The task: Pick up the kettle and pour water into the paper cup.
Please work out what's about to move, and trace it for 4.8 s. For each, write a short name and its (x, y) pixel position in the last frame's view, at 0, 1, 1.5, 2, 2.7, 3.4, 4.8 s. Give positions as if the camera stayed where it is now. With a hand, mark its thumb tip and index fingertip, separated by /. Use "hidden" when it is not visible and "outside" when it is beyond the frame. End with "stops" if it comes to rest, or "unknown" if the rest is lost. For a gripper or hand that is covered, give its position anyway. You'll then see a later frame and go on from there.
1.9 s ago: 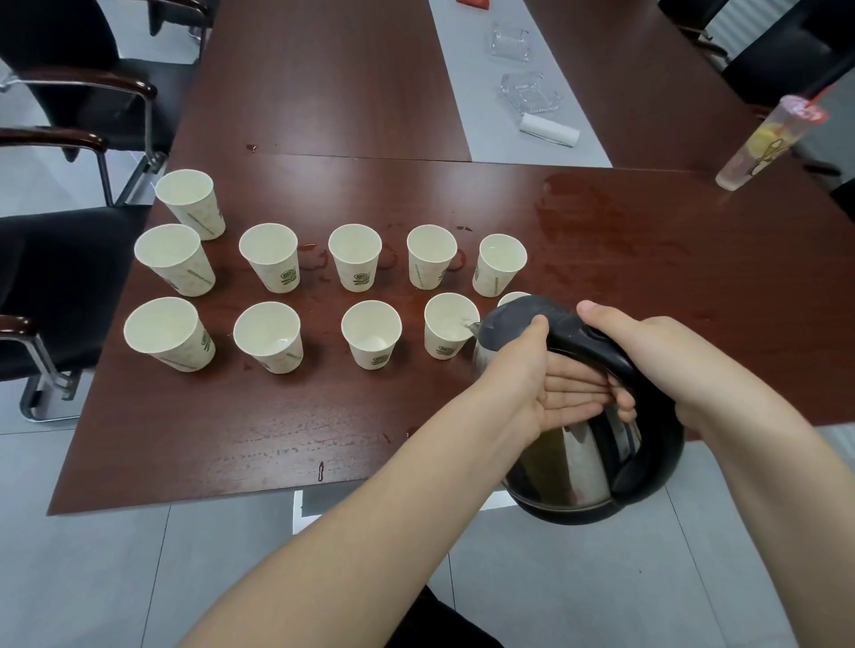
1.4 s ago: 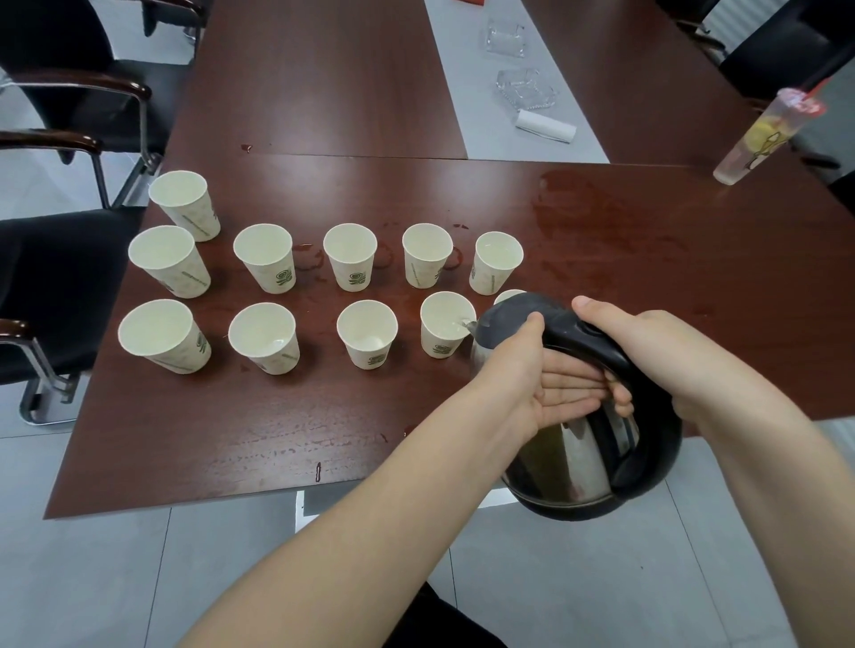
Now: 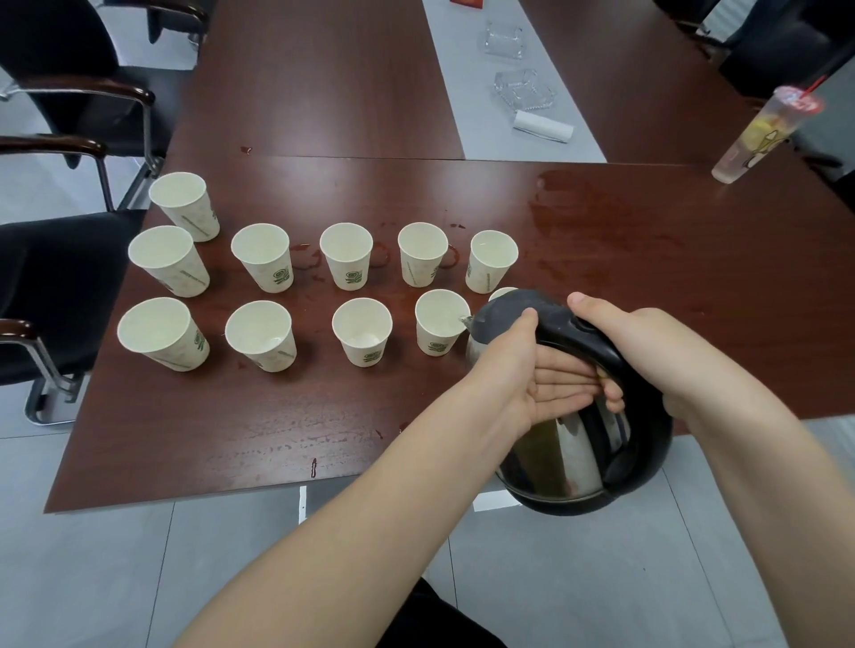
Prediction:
steel electric kettle with black handle: (565, 404) (660, 367) hidden hidden (360, 442) (378, 431) (401, 436)
left hand: (539, 310)/(596, 377) (639, 240)/(706, 349) unknown
right hand: (561, 297)/(588, 372) (729, 274)/(749, 371) unknown

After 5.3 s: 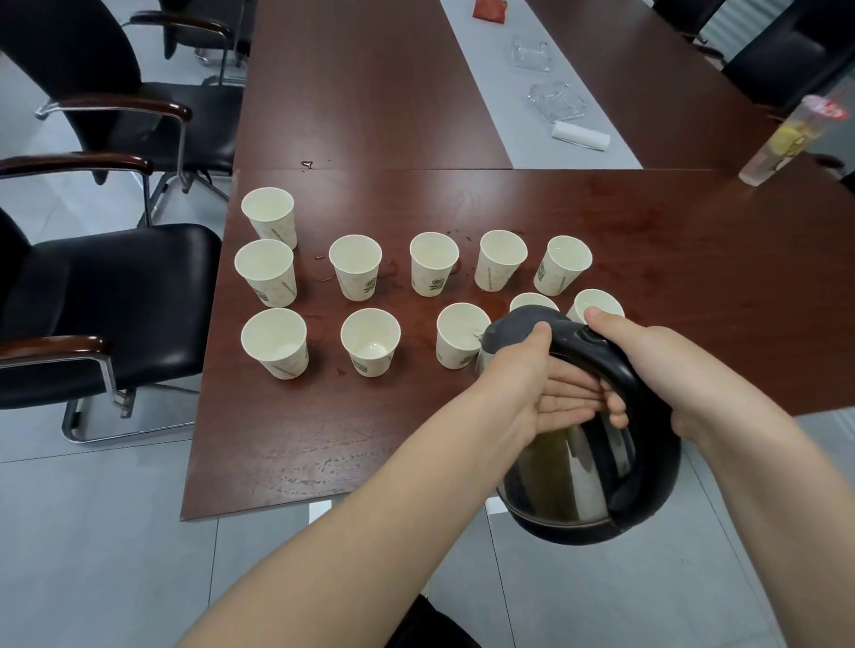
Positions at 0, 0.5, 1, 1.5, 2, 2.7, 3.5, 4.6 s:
steel electric kettle with black handle: (574, 426) (572, 426) (559, 416) (486, 421) (462, 417) (475, 412) (487, 409) (484, 406)
left hand: (551, 322)/(602, 393) (552, 322)/(599, 393) (563, 331)/(604, 415) (477, 315)/(524, 399) (432, 310)/(481, 383) (434, 310)/(487, 373) (439, 312)/(495, 367) (433, 310)/(492, 364)
right hand: (574, 312)/(589, 381) (575, 311)/(588, 382) (602, 340)/(604, 425) (505, 312)/(511, 392) (453, 298)/(466, 368) (447, 296)/(474, 359) (449, 291)/(482, 351) (447, 287)/(474, 348)

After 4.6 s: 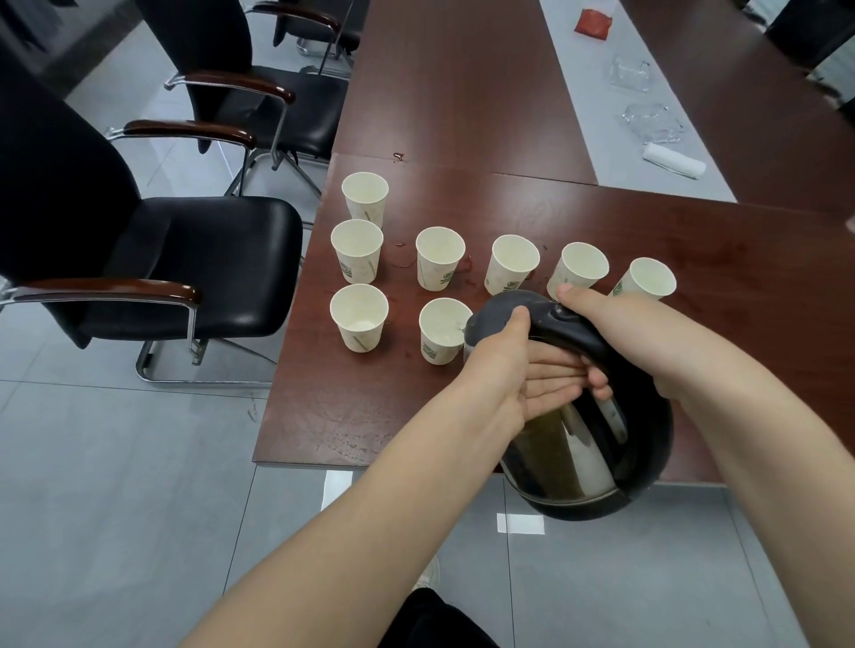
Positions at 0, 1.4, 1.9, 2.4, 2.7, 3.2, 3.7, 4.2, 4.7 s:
steel electric kettle with black handle: (566, 406) (529, 404) (434, 408) (378, 418) (380, 407) (382, 399) (391, 398) stops
left hand: (527, 306)/(583, 367) (526, 303)/(562, 385) (439, 298)/(465, 385) (393, 303)/(406, 384) (391, 297)/(408, 365) (380, 289)/(405, 349) (387, 290)/(412, 348) (394, 288)/(418, 346) (394, 290)/(418, 348)
right hand: (548, 286)/(564, 349) (559, 301)/(550, 369) (463, 287)/(456, 360) (408, 288)/(398, 343) (396, 270)/(390, 334) (387, 253)/(385, 322) (394, 257)/(396, 324) (400, 259)/(402, 319) (402, 261)/(406, 323)

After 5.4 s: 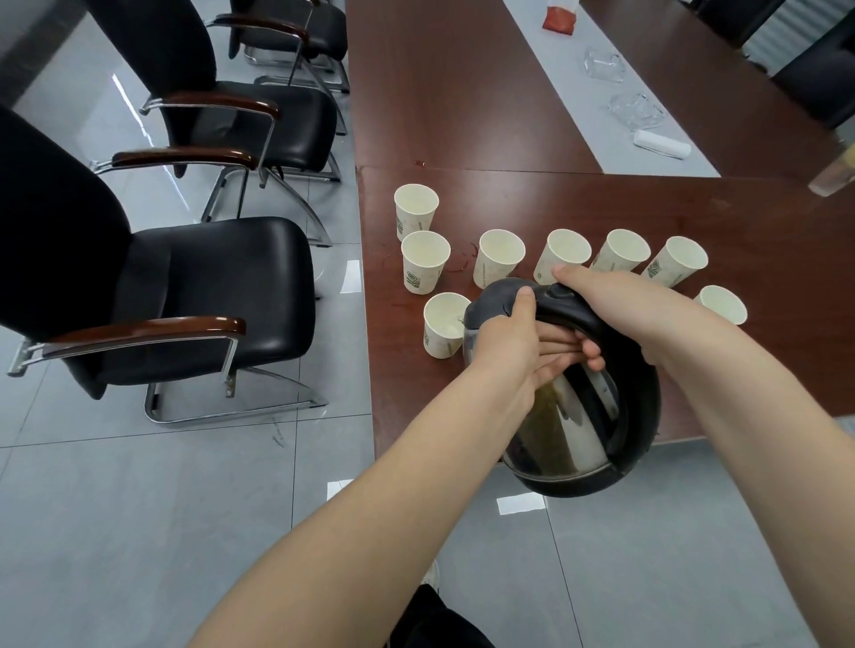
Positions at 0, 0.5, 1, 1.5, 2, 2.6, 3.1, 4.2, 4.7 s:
steel electric kettle with black handle: (561, 387) (560, 385) (566, 394) (712, 440) outside outside outside (839, 253) (844, 250)
left hand: (528, 290)/(578, 342) (528, 289)/(579, 340) (568, 299)/(600, 362) (737, 323)/(769, 425) outside outside outside (782, 170)/(850, 211) (781, 172)/(849, 209)
right hand: (543, 264)/(555, 321) (547, 264)/(555, 322) (586, 287)/(587, 352) (800, 369)/(785, 450) outside outside outside (837, 130)/outside (836, 127)/outside

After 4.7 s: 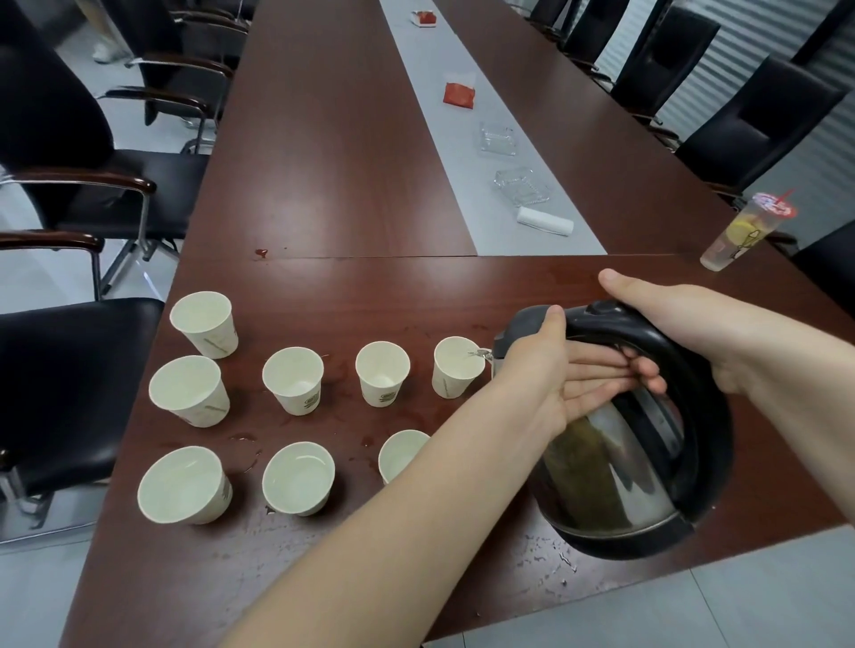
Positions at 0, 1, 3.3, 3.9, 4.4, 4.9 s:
steel electric kettle with black handle: (613, 428) (617, 426) hidden (499, 427) (498, 420) (502, 420)

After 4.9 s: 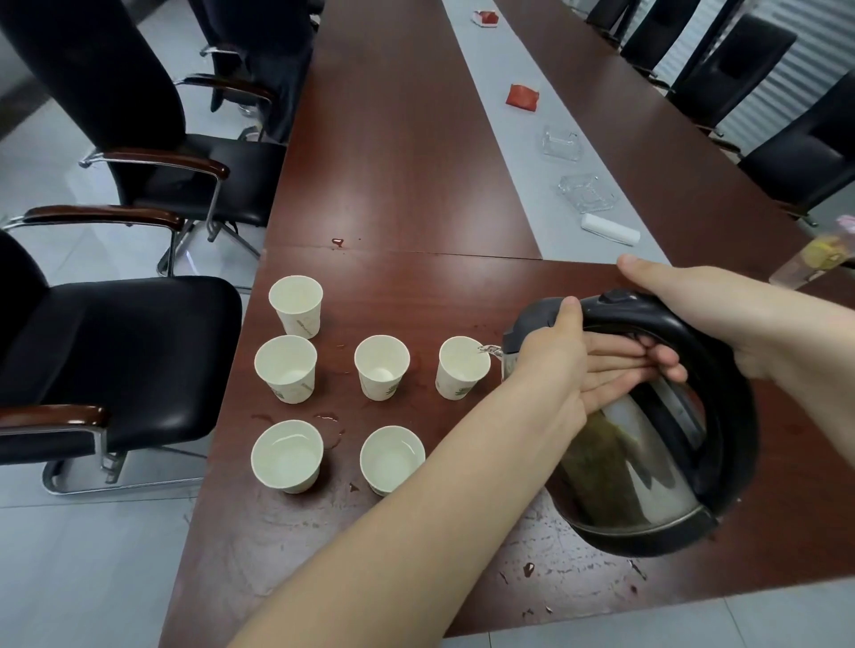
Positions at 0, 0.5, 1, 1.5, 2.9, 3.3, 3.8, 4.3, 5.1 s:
steel electric kettle with black handle: (632, 422) (636, 425) (638, 421) (634, 416) (640, 412) hidden hidden hidden (463, 456)

